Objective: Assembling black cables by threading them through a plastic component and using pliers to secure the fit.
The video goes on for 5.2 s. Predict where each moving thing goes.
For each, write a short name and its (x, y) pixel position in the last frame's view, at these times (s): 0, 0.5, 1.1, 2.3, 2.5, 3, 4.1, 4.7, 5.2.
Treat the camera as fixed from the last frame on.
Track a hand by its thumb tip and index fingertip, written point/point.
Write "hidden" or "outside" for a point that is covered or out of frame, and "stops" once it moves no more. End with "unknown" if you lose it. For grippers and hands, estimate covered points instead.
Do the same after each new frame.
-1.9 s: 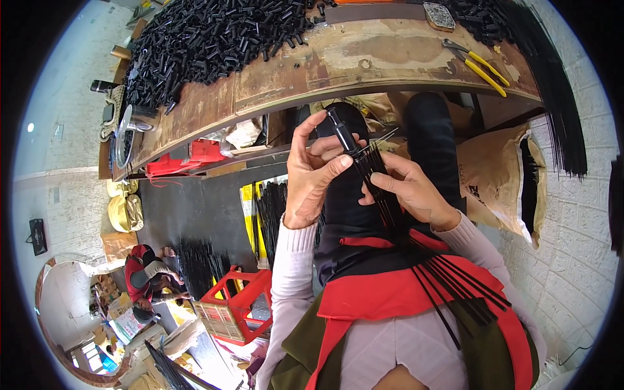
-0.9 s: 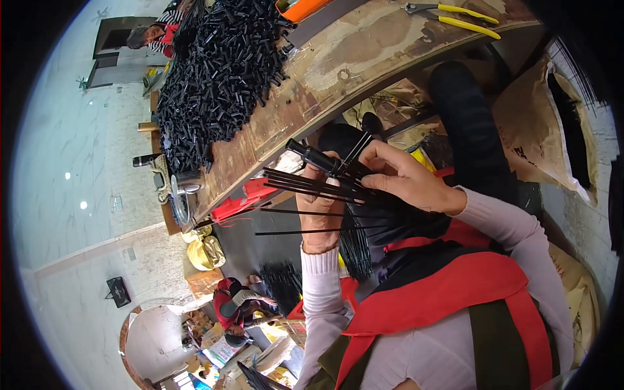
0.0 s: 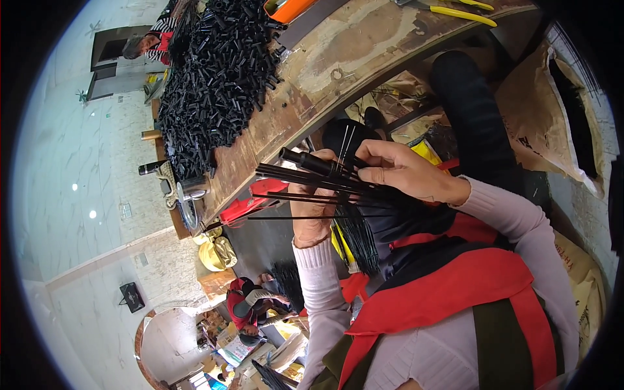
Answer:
black rod bundle with plastic hub: (346, 182) (352, 188) (334, 174) (328, 160) (332, 160) (330, 163) (334, 167) (330, 172) (338, 163)
left hand: (336, 187)/(327, 154) (339, 186)/(335, 157) (357, 166)/(333, 159) (350, 145)/(339, 142) (358, 148)/(346, 139) (355, 147)/(347, 141) (358, 158)/(362, 146) (357, 163)/(356, 152) (362, 158)/(371, 150)
right hand: (360, 178)/(357, 172) (364, 185)/(359, 180) (363, 177)/(360, 170) (364, 161)/(359, 155) (368, 161)/(365, 153) (366, 155)/(362, 148) (370, 167)/(360, 162) (367, 171)/(371, 170) (375, 167)/(388, 167)

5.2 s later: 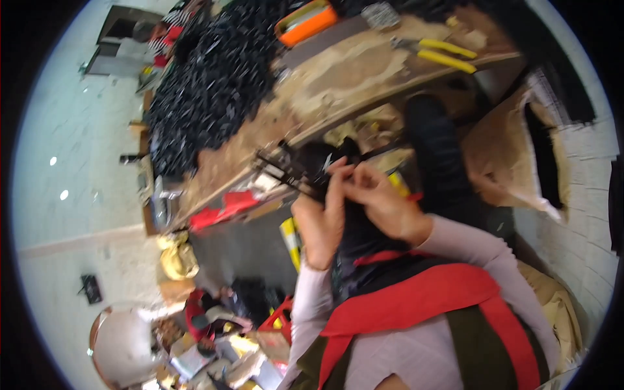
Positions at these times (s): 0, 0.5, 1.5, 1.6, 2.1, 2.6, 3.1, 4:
black rod bundle with plastic hub: (314, 180) (335, 176) (340, 197) (340, 197) (344, 200) (343, 189) (347, 183) (347, 183)
yellow-handled pliers: (433, 52) (417, 50) (392, 213) (392, 209) (385, 209) (381, 193) (396, 201) (405, 196)
left hand: (335, 178)/(344, 173) (355, 172)/(366, 173) (362, 206)/(370, 180) (360, 203)/(369, 179) (370, 211)/(376, 180) (367, 195)/(373, 164) (365, 190)/(377, 161) (364, 189)/(378, 160)
right hand: (345, 187)/(356, 188) (430, 68)/(429, 47) (415, 208)/(389, 188) (414, 205)/(388, 185) (411, 203)/(383, 178) (419, 193)/(400, 167) (429, 205)/(412, 187) (431, 209)/(419, 193)

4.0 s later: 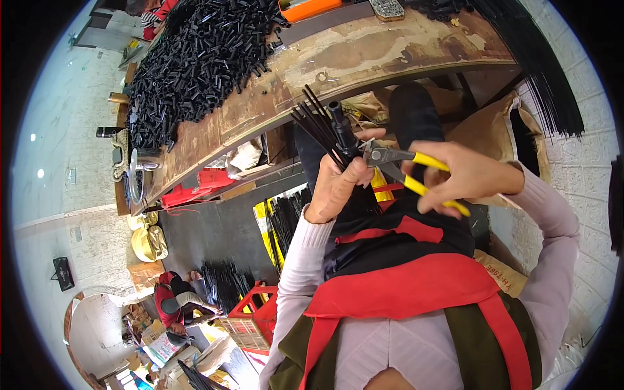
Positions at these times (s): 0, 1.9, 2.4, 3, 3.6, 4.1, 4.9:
black rod bundle with plastic hub: (344, 153) (342, 151) (348, 152) (350, 148) (347, 128) (346, 139) (348, 153)
yellow-handled pliers: (410, 169) (403, 139) (410, 143) (410, 138) (400, 129) (405, 153) (406, 160)
left hand: (364, 159)/(377, 135) (364, 153)/(364, 159) (372, 155)/(369, 158) (370, 153)/(369, 155) (366, 127)/(366, 123) (371, 139)/(377, 122) (371, 161)/(371, 148)
right hand: (428, 189)/(416, 172) (427, 147)/(396, 117) (432, 142)/(404, 112) (427, 142)/(410, 114) (426, 145)/(411, 118) (429, 164)/(411, 142) (415, 173)/(415, 154)

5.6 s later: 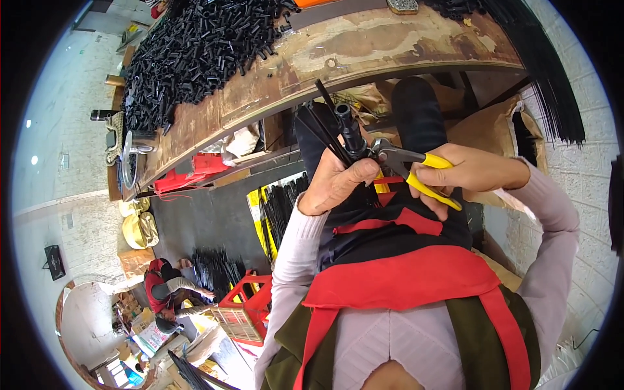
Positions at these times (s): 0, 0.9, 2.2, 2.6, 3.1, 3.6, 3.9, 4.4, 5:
black rod bundle with plastic hub: (351, 150) (359, 98) (343, 143) (352, 131) (349, 127) (335, 133) (338, 140) (342, 136) (330, 132)
yellow-handled pliers: (414, 169) (410, 6) outside outside outside (390, 107) (392, 113) (395, 115) (402, 126)
left hand: (373, 165)/(370, 155) (367, 94)/(377, 99) (356, 142)/(368, 140) (366, 132)/(373, 128) (353, 125)/(370, 117) (319, 132)/(362, 103) (324, 136)/(368, 108) (329, 133)/(371, 107) (319, 128)/(363, 101)
right hand: (418, 176)/(423, 197) (418, 11)/(416, 7) outside outside outside (362, 126)/(360, 129) (365, 132)/(361, 133) (366, 133)/(365, 129) (401, 139)/(401, 143)

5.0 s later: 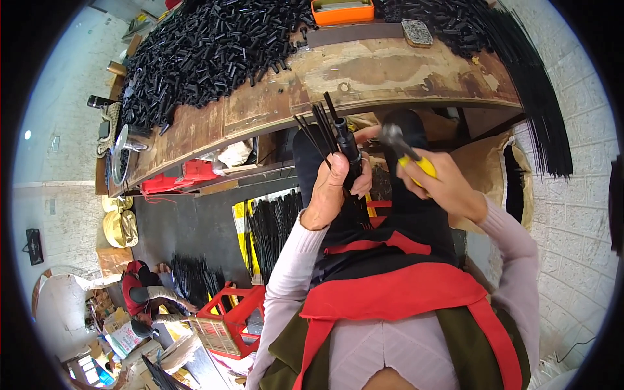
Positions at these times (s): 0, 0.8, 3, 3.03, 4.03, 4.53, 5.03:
black rod bundle with plastic hub: (345, 158) (361, 166) (430, 154) (431, 154) (401, 177) (396, 177) (386, 181)
yellow-handled pliers: (410, 159) (416, 191) (439, 77) stops
left hand: (339, 155)/(377, 130) (350, 166)/(386, 168) (308, 148)/(317, 149) (315, 148)/(322, 148) (394, 170)/(399, 163) (388, 172)/(391, 163) (386, 177)/(381, 172)
right hand: (407, 171)/(406, 174) (417, 200)/(403, 193) (509, 172)/(512, 136) (513, 172)/(518, 136) (408, 187)/(411, 165) (407, 180)/(411, 165) (395, 174)/(403, 160)

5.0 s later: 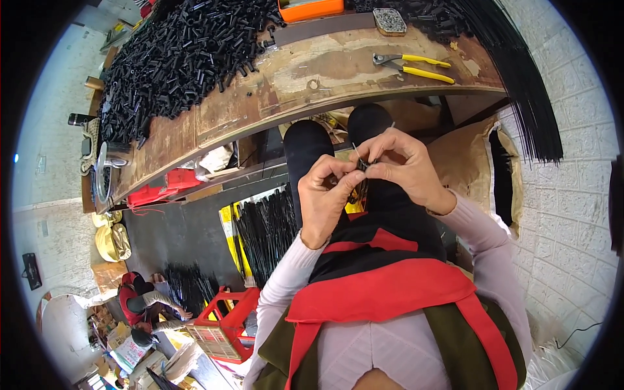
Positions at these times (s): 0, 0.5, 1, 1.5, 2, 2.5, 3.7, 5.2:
black rod bundle with plastic hub: (360, 181) (377, 194) (360, 217) (363, 204) (370, 191) (369, 191) (355, 196) (353, 199)
left hand: (361, 176)/(355, 171) (320, 140)/(335, 126) (312, 178)/(333, 125) (354, 158)/(361, 139) (362, 177)/(365, 156) (361, 178)/(363, 158) (364, 187)/(365, 162) (324, 190)/(339, 182)
right hand: (367, 174)/(375, 158) (469, 222)/(466, 222) (499, 266)/(493, 277) (401, 237)/(389, 219) (384, 190)/(381, 168) (383, 190)/(378, 166) (369, 185)/(372, 171) (360, 175)/(355, 169)

